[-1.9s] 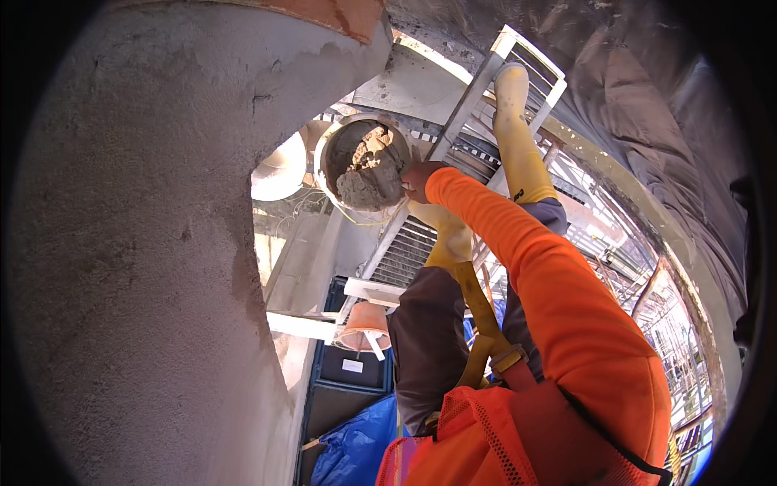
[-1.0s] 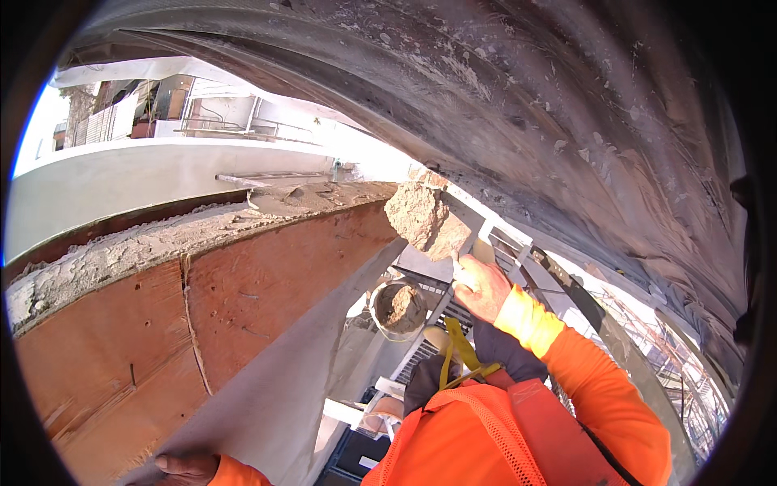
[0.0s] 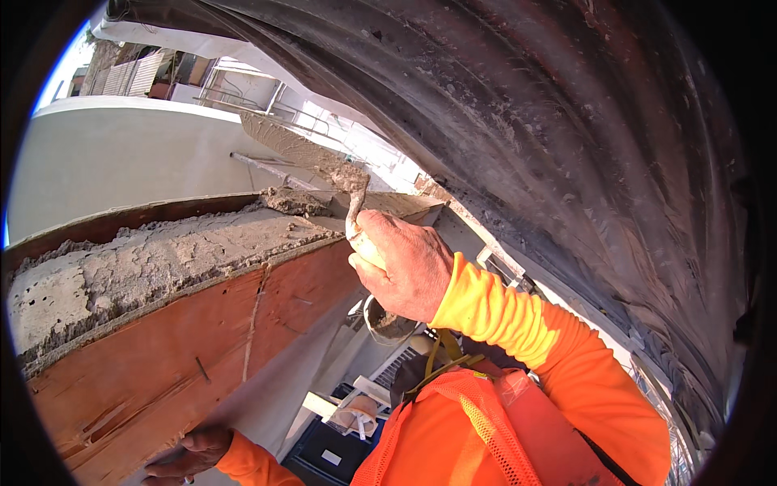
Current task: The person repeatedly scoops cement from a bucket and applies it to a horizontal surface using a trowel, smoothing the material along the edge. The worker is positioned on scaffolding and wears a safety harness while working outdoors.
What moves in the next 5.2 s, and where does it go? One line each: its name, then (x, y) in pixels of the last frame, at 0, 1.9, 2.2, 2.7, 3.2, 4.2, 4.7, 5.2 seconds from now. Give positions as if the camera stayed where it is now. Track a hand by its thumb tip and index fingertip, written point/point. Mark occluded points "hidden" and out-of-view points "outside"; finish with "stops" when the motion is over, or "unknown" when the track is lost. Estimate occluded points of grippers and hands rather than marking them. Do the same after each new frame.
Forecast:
metal trowel with wooden handle: (334, 176) (318, 190) (341, 156) (305, 187) (367, 224) (414, 318) (400, 307) (399, 323)
left hand: (186, 442)/(147, 468) (189, 437)/(152, 466) (187, 442)/(150, 469) (188, 443)/(149, 468) (186, 443)/(148, 468) (254, 435)/(220, 446) unknown
right hand: (364, 264)/(367, 237) (341, 230)/(347, 204) (368, 207)/(374, 186) (317, 187)/(333, 201) (399, 285)/(402, 260) (431, 334)/(433, 328) (401, 317)/(404, 319) (410, 331)/(409, 324)

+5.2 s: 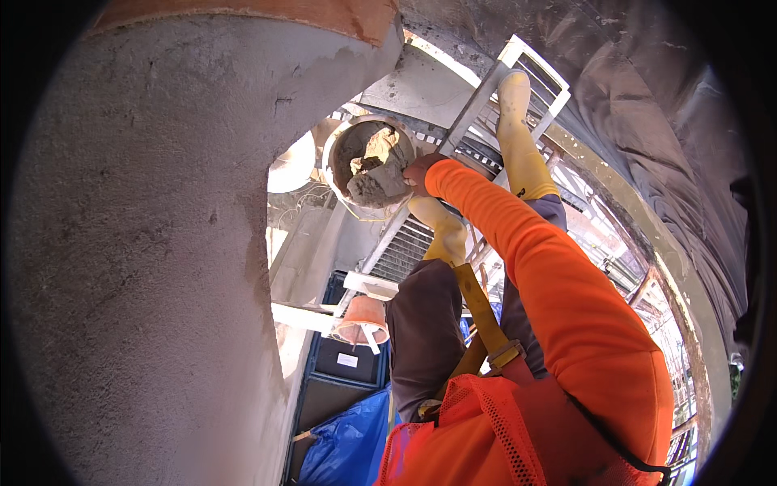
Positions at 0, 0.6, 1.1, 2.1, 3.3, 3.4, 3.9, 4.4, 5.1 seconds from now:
metal trowel with wooden handle: (391, 179) (586, 130) hidden hidden hidden hidden hidden hidden hidden
right hand: (414, 187)/(408, 177) (622, 243)/(620, 211) unknown

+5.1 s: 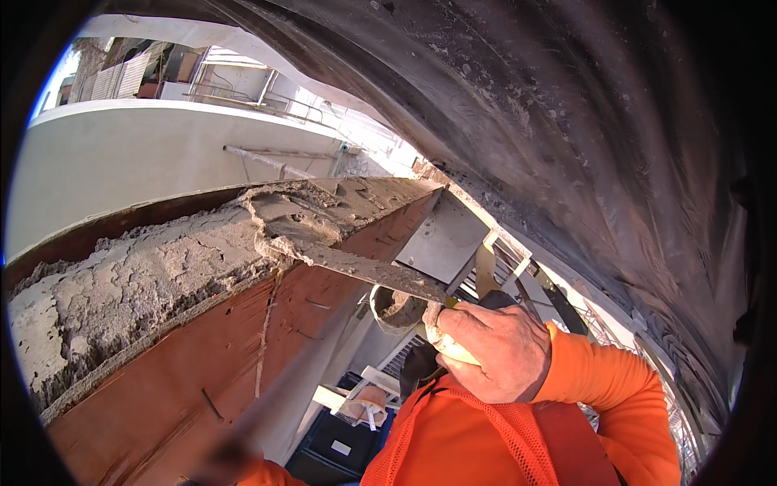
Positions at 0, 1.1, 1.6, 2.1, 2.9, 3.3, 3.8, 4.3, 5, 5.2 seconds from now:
metal trowel with wooden handle: (388, 279) (321, 253) (381, 183) (350, 287) (366, 178) (321, 183) (319, 186) (301, 137) (312, 193) (339, 195)
right hand: (446, 349)/(431, 310) (401, 356)/(390, 325) (427, 297)/(421, 270) (427, 365)/(408, 325) (372, 203)/(382, 199) (330, 208)/(343, 216) (325, 201)/(335, 225) (333, 228)/(336, 188) (337, 188)/(347, 199) (359, 192)/(366, 200)

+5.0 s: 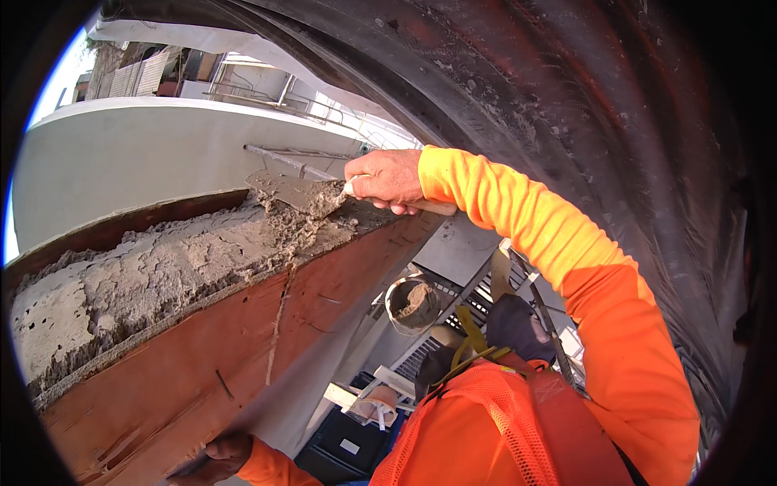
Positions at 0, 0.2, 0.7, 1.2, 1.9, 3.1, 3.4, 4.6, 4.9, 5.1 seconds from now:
metal trowel with wooden handle: (328, 196) (355, 198) (371, 222) (428, 190) (362, 184) (374, 213) (378, 211) (553, 267) (530, 277) (552, 298)
left hand: (211, 450)/(168, 479) (209, 449)/(167, 477) (206, 448)/(168, 479) (206, 447)/(168, 479) (211, 445)/(166, 482) (210, 448)/(167, 477) (212, 449)/(168, 479) (205, 439)/(163, 460) (263, 468)/(230, 455) outside
right hand: (351, 191)/(362, 202) (373, 196)/(381, 203) (398, 225)/(412, 237) (451, 195)/(459, 206) (378, 183)/(390, 188) (417, 216)/(424, 232) (403, 211)/(419, 223) (557, 288)/(566, 277) (535, 300)/(547, 284) (553, 318)/(564, 309)

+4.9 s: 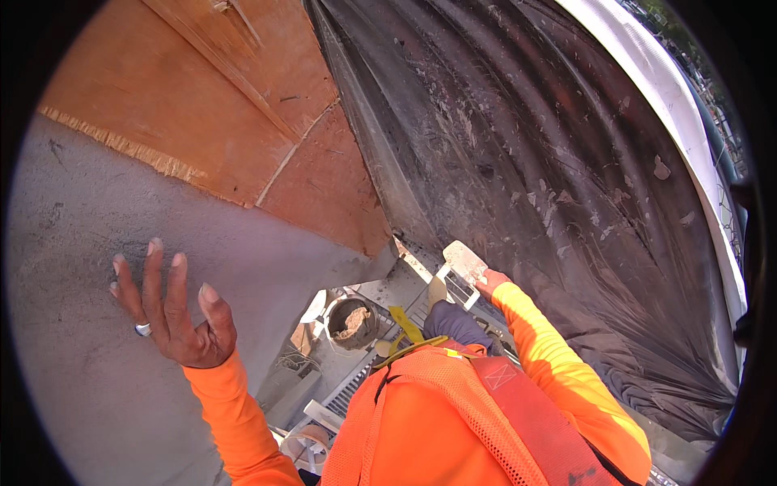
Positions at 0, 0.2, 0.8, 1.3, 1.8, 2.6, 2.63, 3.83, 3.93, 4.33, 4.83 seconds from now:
metal trowel with wooden handle: (469, 266) (491, 291) (498, 306) (493, 317) (490, 352) (478, 295) (476, 295) (458, 270) (460, 269) (455, 300) (382, 350)
left hand: (209, 290)/(178, 257) (290, 478)/(282, 408) outside outside (318, 346)/(311, 332) (356, 328)/(348, 323) (358, 327)/(350, 322) (350, 347)/(343, 345) (348, 367)/(340, 365) (352, 402)/(345, 400) (342, 401)/(337, 397)
right hand: (476, 284)/(485, 275) (494, 308)/(503, 303) (497, 321)/(507, 315) (490, 332)/(501, 329) (487, 363)/(497, 361) (473, 311)/(478, 304) (470, 310)/(475, 301) (468, 292)/(467, 281) (467, 290)/(468, 280) (463, 317)/(471, 309) (377, 362)/(382, 354)

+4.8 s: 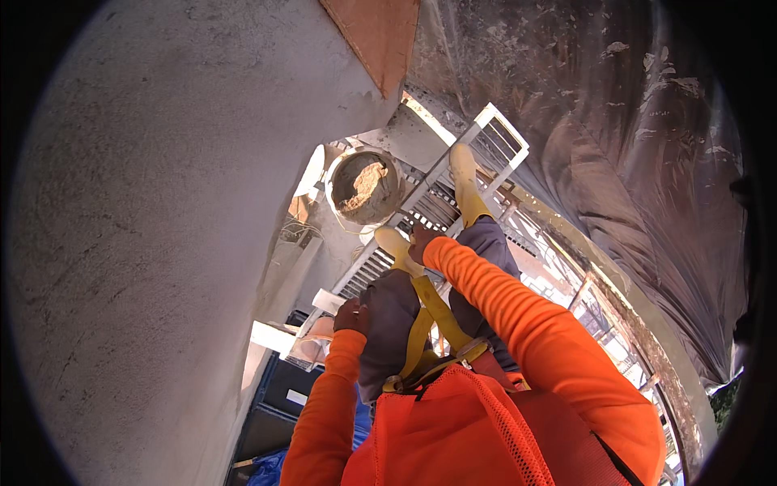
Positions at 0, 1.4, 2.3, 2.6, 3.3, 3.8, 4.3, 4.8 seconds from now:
metal trowel with wooden handle: (415, 227) (379, 172) (378, 186) (377, 183) (368, 196) (378, 198) (405, 223) (533, 127)
left hand: (365, 306)/(357, 298) (390, 303)/(378, 293) (397, 306)/(386, 295) (396, 305)/(384, 295) (393, 304)/(381, 292) (391, 299)/(380, 290) (376, 293)/(365, 274) unknown
right hand: (410, 247)/(415, 232) (373, 200)/(377, 193) (381, 205)/(385, 204) (362, 199)/(367, 200) (364, 214)/(367, 207) (394, 216)/(393, 208) (425, 252)/(423, 231) (545, 185)/(545, 178)

